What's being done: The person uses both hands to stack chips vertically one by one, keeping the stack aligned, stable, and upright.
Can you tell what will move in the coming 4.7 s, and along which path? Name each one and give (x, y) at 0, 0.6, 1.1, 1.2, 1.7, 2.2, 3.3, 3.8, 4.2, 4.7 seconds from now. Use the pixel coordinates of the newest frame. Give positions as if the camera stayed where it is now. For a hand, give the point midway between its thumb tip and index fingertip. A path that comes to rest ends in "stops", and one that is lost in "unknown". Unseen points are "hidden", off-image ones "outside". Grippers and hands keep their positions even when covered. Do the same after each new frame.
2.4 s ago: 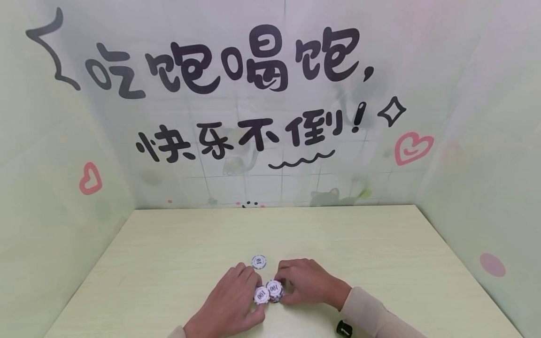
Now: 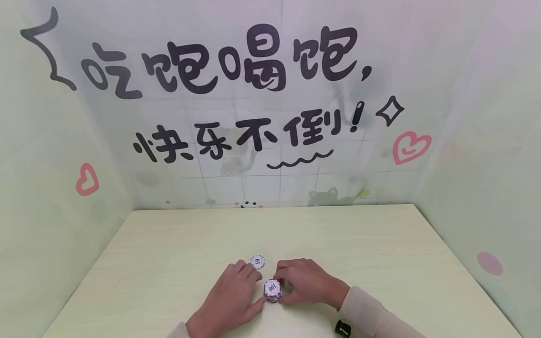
dark blue-rimmed poker chip: hidden (240, 297) (236, 297) (236, 296) (236, 296) (236, 296) (242, 292) (248, 290) (252, 287) (258, 286)
left hand: (255, 288) (238, 296) (228, 293) (227, 294) (226, 295) (226, 296) (233, 293) (239, 291) (243, 288) (248, 287)

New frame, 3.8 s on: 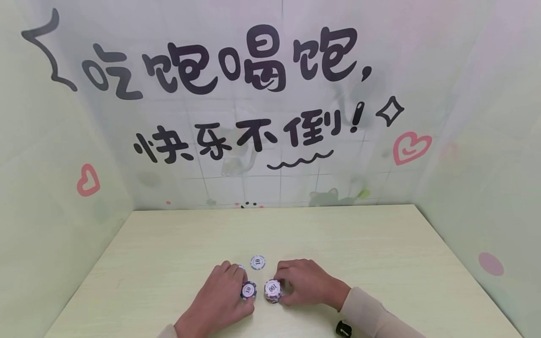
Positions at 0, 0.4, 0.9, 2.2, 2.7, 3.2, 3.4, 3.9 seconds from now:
dark blue-rimmed poker chip: (249, 290) (252, 288) (258, 286) (272, 287) stops
left hand: (239, 291) (243, 289) (248, 287) (263, 288) (262, 288) (244, 281) (240, 278) (236, 270)

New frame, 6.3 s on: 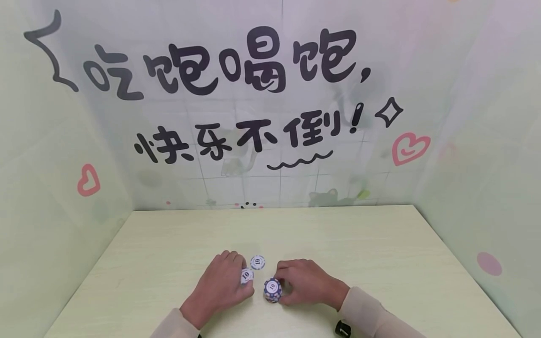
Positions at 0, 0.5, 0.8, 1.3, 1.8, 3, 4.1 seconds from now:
white 10 poker chip: (246, 275) (250, 276) (254, 277) (262, 280) (269, 284) (273, 285) (273, 286)
left hand: (238, 275) (243, 276) (246, 277) (254, 281) (261, 285) (258, 273) (250, 263)

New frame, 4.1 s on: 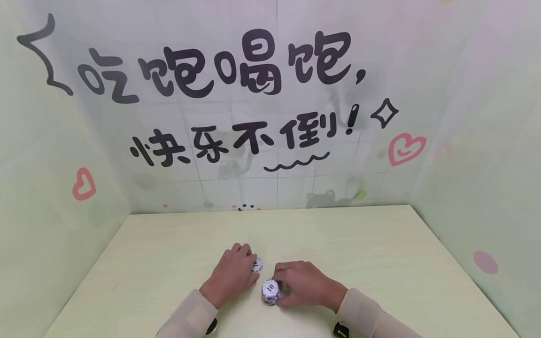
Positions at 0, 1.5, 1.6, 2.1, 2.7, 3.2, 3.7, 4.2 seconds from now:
white 10 poker chip: (256, 265) (254, 270) (253, 270) (250, 271) (251, 278) (254, 285) (257, 287) (261, 288)
left hand: (248, 265) (242, 272) (241, 272) (239, 272) (242, 280) (245, 285) (247, 288) (252, 288)

